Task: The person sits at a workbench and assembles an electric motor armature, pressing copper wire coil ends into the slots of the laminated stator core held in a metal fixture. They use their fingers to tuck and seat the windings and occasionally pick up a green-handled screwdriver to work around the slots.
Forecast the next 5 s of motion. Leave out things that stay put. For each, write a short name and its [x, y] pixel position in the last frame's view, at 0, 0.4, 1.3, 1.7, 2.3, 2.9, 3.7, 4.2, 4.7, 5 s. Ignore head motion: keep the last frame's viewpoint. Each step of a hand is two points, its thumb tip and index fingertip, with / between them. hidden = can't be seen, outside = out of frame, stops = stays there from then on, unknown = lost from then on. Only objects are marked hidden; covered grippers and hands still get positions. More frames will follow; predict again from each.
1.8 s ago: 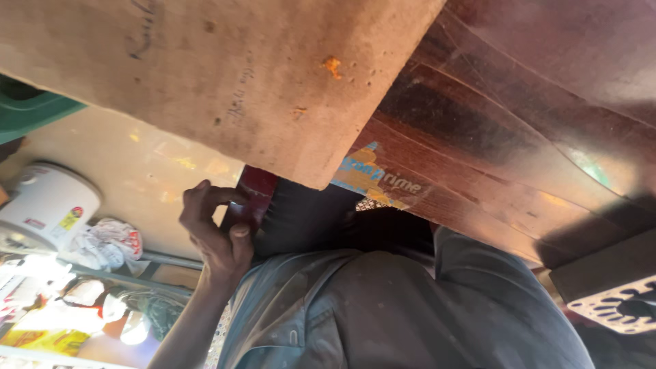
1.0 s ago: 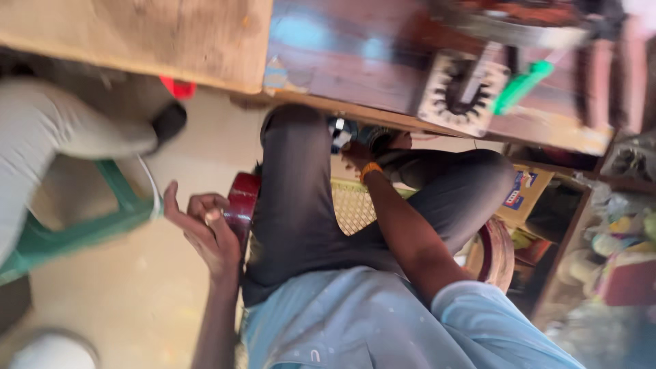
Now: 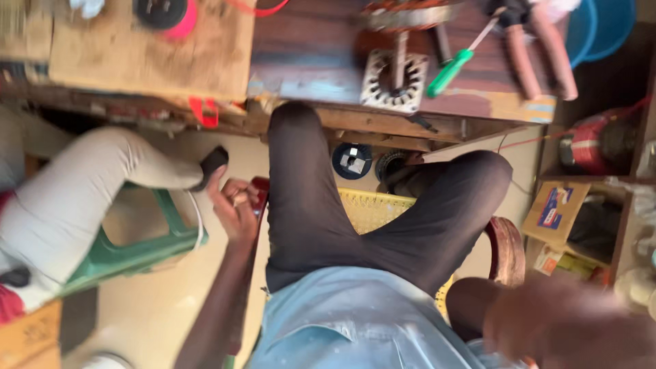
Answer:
round stator with copper windings and shaft: [407, 12] [407, 12] [428, 21] [425, 20] [432, 24] [424, 19] [423, 22] [432, 23] [423, 20] [427, 17]
left hand: [243, 185]/[223, 163] [349, 76]/[338, 35] [428, 41]/outside [422, 39]/outside outside [428, 10]/[433, 2] [429, 42]/outside outside [418, 8]/outside [433, 7]/outside
right hand: [583, 334]/[593, 323] [428, 40]/[445, 33] [481, 44]/[483, 46] outside outside [425, 54]/[423, 52] [471, 8]/[473, 9] outside [428, 40]/[433, 34] [430, 71]/[427, 66]

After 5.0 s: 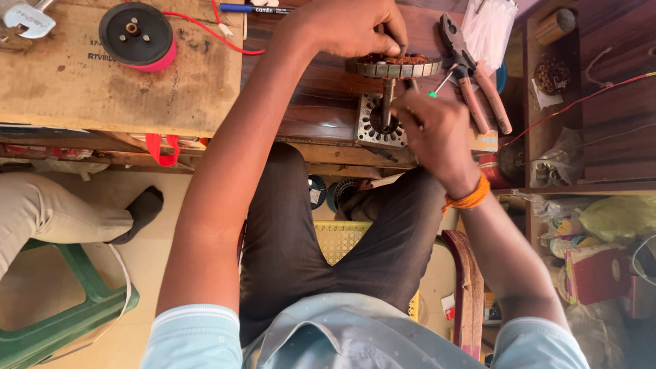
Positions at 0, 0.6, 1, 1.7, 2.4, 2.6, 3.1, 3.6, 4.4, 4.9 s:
left hand: [399, 58]/[404, 51] [402, 82]/[396, 50] [413, 73]/[387, 51] [390, 51]/[399, 44] [401, 86]/[408, 49] [398, 85]/[408, 52] [406, 90]/[403, 35] [403, 53]/[405, 44] [407, 84]/[415, 51] [399, 87]/[404, 52]
right hand: [400, 110]/[399, 106] [438, 67]/[446, 72] [419, 35]/[425, 36] [400, 79]/[407, 72] [417, 113]/[416, 108] [437, 90]/[445, 91] [421, 39]/[425, 37] [413, 52]/[420, 51] [436, 111]/[438, 107] [441, 43]/[444, 43]

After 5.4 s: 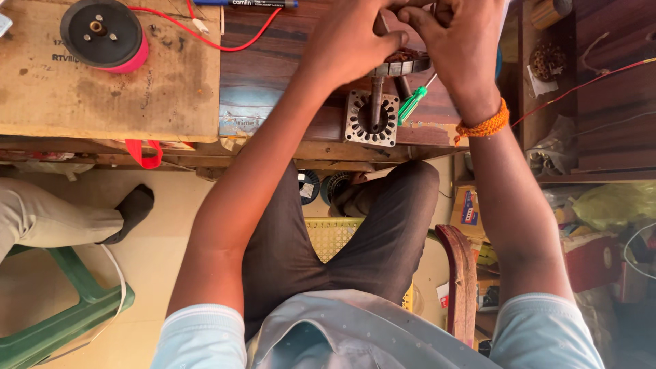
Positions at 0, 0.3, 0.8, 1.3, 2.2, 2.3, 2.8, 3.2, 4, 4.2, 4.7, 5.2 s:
left hand: [410, 37]/[404, 4] [382, 48]/[390, 47] [386, 44]/[395, 39] [391, 48]/[396, 31] [395, 77]/[397, 43] [398, 80]/[397, 39] [397, 39]/[397, 26] [382, 46]/[390, 45] [396, 79]/[400, 35] [399, 75]/[397, 43] [402, 77]/[400, 45] [402, 79]/[398, 50]
right hand: [408, 12]/[418, 11] [401, 69]/[406, 60] [399, 71]/[403, 64] [391, 93]/[391, 91] [427, 37]/[429, 38] [422, 33]/[423, 30] [408, 29]/[419, 26] [400, 82]/[410, 73] [413, 90]/[411, 87] [422, 89]/[422, 87] [428, 59]/[434, 59] [433, 57]/[440, 62]

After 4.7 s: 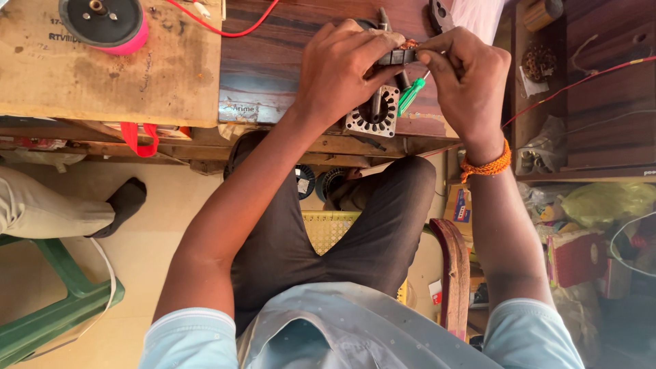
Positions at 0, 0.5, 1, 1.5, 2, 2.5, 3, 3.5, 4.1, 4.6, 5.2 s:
round stator with copper windings and shaft: [387, 55] [391, 56] [392, 55] [380, 56] [390, 52] [391, 54] [388, 55] [381, 63] [315, 44] [377, 66] [407, 63]
left hand: [401, 70]/[400, 37] [401, 71]/[398, 41] [414, 48]/[394, 22] [383, 40]/[391, 34] [394, 74]/[388, 37] [398, 69]/[400, 37] [395, 72]/[399, 37] [376, 82]/[381, 43] [324, 23]/[320, 17] [375, 49]/[381, 43] [410, 50]/[413, 47]
right hand: [426, 52]/[433, 52] [432, 50]/[438, 55] [417, 21]/[426, 19] [404, 56]/[412, 51] [389, 90]/[394, 90] [432, 69]/[436, 65] [432, 40]/[436, 42] [421, 34]/[423, 25] [348, 13]/[356, 5] [414, 57]/[415, 43] [403, 94]/[405, 91]

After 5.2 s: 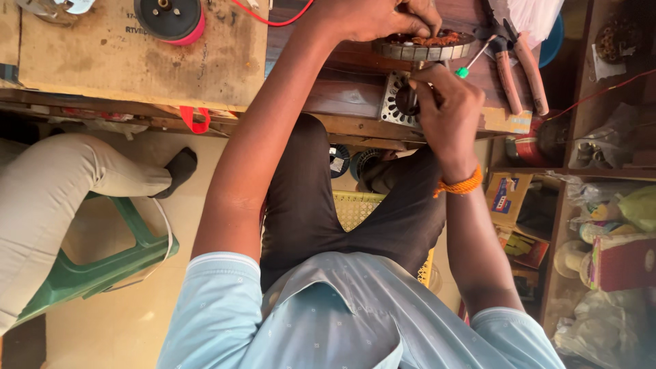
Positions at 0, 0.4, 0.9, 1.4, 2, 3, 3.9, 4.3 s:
round stator with copper windings and shaft: [423, 46] [384, 44] [378, 39] [382, 43] [391, 51] stops
left hand: [426, 32]/[432, 28] [393, 73]/[399, 24] [382, 51]/[382, 22] [390, 56]/[390, 24] [399, 32]/[407, 22] [396, 72]/[403, 25] [393, 67]/[391, 30] [402, 25]/[410, 10]
right hand: [416, 79]/[417, 77] [407, 74]/[408, 71] [419, 50]/[423, 47] [411, 10]/[415, 11] [408, 18]/[421, 11] [408, 80]/[410, 77] [426, 10]/[425, 11] outside

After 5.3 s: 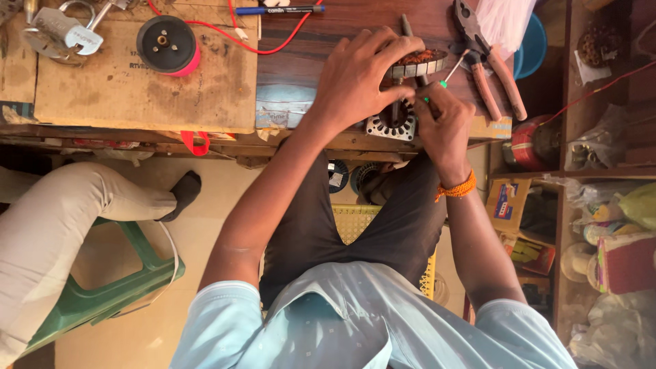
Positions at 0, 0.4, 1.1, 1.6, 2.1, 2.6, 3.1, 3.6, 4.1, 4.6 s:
left hand: [409, 93]/[414, 47] [410, 80]/[409, 53] [419, 48]/[406, 23] [406, 50]/[415, 43] [403, 51]/[406, 45] [408, 80]/[411, 48] [409, 81]/[408, 50] [403, 42]/[410, 38] [418, 52]/[424, 34] [404, 55]/[413, 47]
right hand: [417, 98]/[420, 96] [445, 74]/[449, 72] [426, 26]/[428, 24] [416, 76]/[422, 67] [403, 100]/[404, 97] [445, 85]/[446, 83] [435, 47]/[439, 48] [429, 24]/[438, 23] [421, 33]/[428, 32] [411, 81]/[420, 77]

